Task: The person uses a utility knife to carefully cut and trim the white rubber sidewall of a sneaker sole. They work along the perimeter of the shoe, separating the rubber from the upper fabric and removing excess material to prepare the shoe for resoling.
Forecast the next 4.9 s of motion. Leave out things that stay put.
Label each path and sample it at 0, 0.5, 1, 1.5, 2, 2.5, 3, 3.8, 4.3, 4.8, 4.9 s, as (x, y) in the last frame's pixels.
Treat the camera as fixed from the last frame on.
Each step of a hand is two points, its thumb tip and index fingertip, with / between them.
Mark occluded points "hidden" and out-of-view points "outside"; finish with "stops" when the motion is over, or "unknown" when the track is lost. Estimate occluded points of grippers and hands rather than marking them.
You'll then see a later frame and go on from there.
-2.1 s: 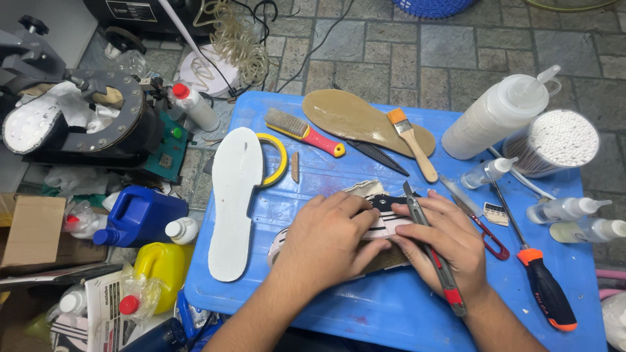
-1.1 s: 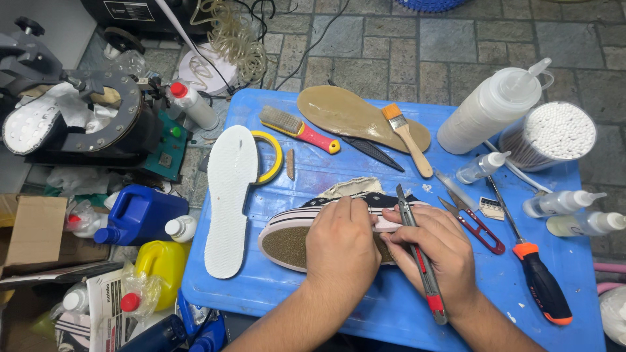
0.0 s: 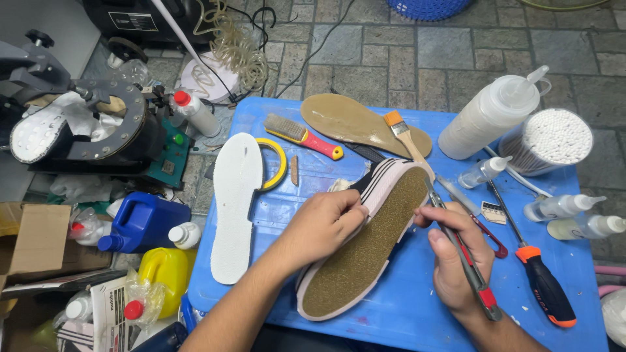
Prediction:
black sneaker with striped white rubber sidewall: (363, 238) (377, 221) (371, 224) (374, 224) (384, 216) (384, 211) (383, 200) stops
gray and red utility knife: (463, 254) (440, 251) (428, 261) (431, 247) (453, 208) (455, 214) (450, 262) (430, 266) (438, 260) (428, 262) (428, 263)
left hand: (364, 210)/(353, 218) (354, 214)/(359, 230) (358, 227)/(362, 219) (358, 239)/(360, 217) (363, 227)/(363, 220) (369, 226)/(364, 218) (367, 230)/(361, 229) (364, 229)/(357, 230) stops
right hand: (432, 236)/(426, 211) (403, 235)/(404, 207) (399, 237)/(406, 215) (401, 224)/(406, 202) (419, 190)/(417, 171) (418, 200)/(416, 185) (398, 244)/(401, 232) (387, 245)/(390, 234) (395, 241)/(396, 230) (387, 243)/(387, 232) (386, 242)/(387, 232)

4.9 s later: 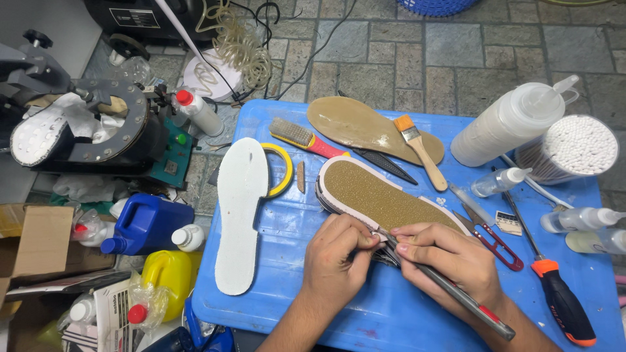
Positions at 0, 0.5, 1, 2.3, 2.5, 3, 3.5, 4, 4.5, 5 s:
black sneaker with striped white rubber sidewall: (393, 210) (394, 208) (393, 209) (395, 210) (395, 208) (394, 209) (395, 211) (396, 224) (396, 230) (395, 230)
gray and red utility knife: (444, 283) (449, 284) (445, 283) (445, 288) (452, 288) (448, 286) (456, 291) (494, 276) (482, 252) (451, 252)
left hand: (373, 243)/(366, 245) (375, 244)/(365, 246) (375, 245)/(366, 246) (377, 243)/(368, 245) (377, 243)/(367, 244) (378, 245)/(368, 247) (379, 247)/(370, 244) (378, 253)/(385, 230) (382, 262)/(376, 249) (390, 245)/(368, 263)
right hand: (398, 258)/(400, 247) (405, 264)/(401, 252) (400, 265)/(397, 255) (403, 264)/(403, 250) (407, 264)/(406, 252) (403, 261)/(401, 247) (406, 267)/(411, 257) (441, 249)/(449, 241) (449, 232)/(437, 218) (412, 240)/(431, 223)

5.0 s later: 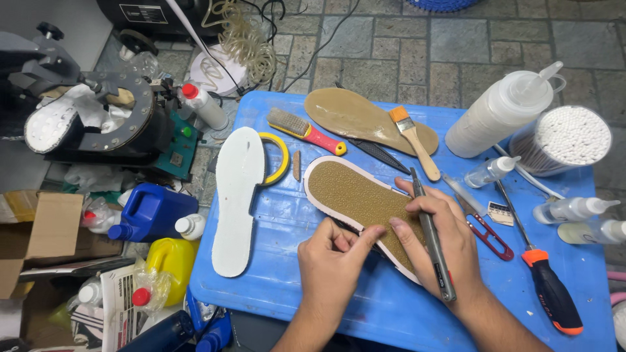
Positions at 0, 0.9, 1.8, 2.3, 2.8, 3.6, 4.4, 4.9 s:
gray and red utility knife: (431, 235) (372, 197) (463, 222) (461, 254) (459, 259) (449, 270) (458, 279) (455, 278)
left hand: (375, 229)/(355, 247) (363, 224)/(368, 249) (363, 223)/(366, 254) (364, 226)/(368, 256) (365, 227)/(366, 257) (365, 229)/(366, 260) stops
right hand: (395, 224)/(413, 207) (329, 220)/(365, 174) (437, 219)/(429, 190) (414, 250)/(411, 234) (414, 252)/(411, 240) (408, 255)/(411, 247) stops

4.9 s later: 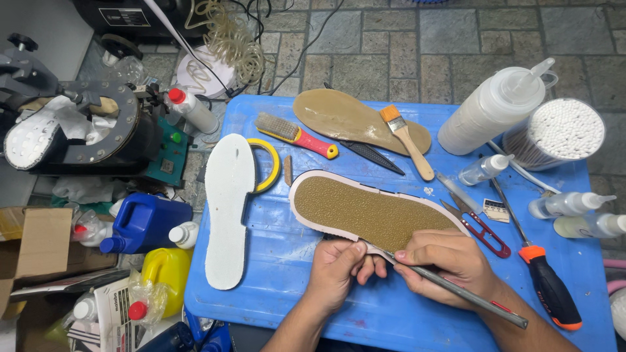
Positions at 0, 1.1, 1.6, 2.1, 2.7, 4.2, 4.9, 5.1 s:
gray and red utility knife: (450, 287) (446, 289) (430, 276) (427, 274) (429, 276) (454, 266) (466, 226) (467, 242)
left hand: (360, 241)/(361, 272) (350, 245)/(359, 271) (351, 244)/(357, 271) (351, 244)/(356, 269) (351, 244)/(355, 271) (362, 247)/(348, 258) (366, 239)/(368, 225) (366, 237)/(361, 235)
right hand: (400, 268)/(405, 260) (394, 272)/(396, 260) (391, 271)/(382, 255) (389, 270)/(378, 253) (387, 265)/(386, 254) (409, 250)/(411, 233) (418, 225)/(416, 205) (417, 230)/(417, 223)

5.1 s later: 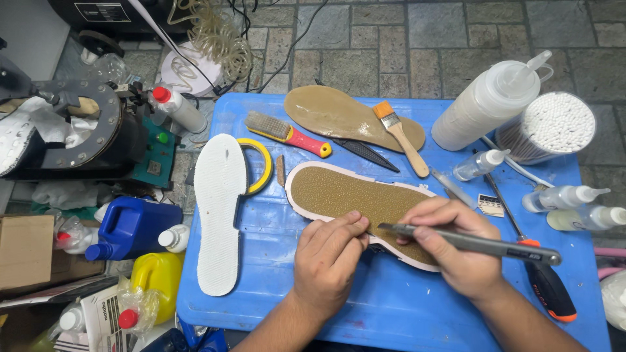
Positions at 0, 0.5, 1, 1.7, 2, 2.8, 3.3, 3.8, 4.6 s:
black sneaker with striped white rubber sidewall: (372, 211) (370, 207) (372, 209) (375, 210) (375, 207) (379, 221) (348, 252) (345, 248) (362, 222)
gray and red utility knife: (469, 243) (449, 256) (434, 268) (450, 285) (465, 270) (543, 283) (423, 325) stops
left hand: (368, 239)/(362, 238) (364, 241)/(358, 243) (363, 239)/(359, 243) (363, 242)/(357, 245) (368, 254)/(380, 225) (362, 251)/(367, 236) (313, 261)/(324, 250) (333, 233)/(309, 217) (353, 238)/(355, 218)
right hand: (419, 231)/(418, 224) (398, 253)/(402, 240) (392, 263)/(395, 252) (406, 274)/(408, 262) (411, 260)/(415, 250) (486, 245)/(489, 227) (433, 254)/(422, 236) (321, 185)/(339, 136) (405, 279)/(414, 207)

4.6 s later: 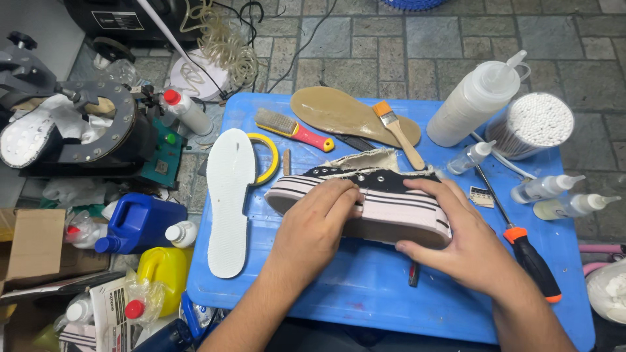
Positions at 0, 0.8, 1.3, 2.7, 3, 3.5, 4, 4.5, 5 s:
black sneaker with striped white rubber sidewall: (362, 200) (360, 214) (359, 212) (351, 247) (349, 241) (347, 243) (351, 250) (354, 257) (352, 257)
left hand: (354, 214)/(355, 195) (364, 218)/(362, 196) (363, 219)/(364, 199) (342, 189)/(338, 199) (358, 259)/(349, 207) (340, 234)/(352, 212) (346, 212)/(346, 208) (351, 252)/(344, 195) (285, 186)/(318, 180)
right hand: (401, 254)/(410, 188) (393, 259)/(409, 215) (391, 261)/(409, 217) (359, 303)/(379, 267) (368, 296)/(391, 252) (342, 283)/(371, 231) (340, 298)/(369, 245) (354, 260)/(355, 214) (335, 251)/(311, 206)

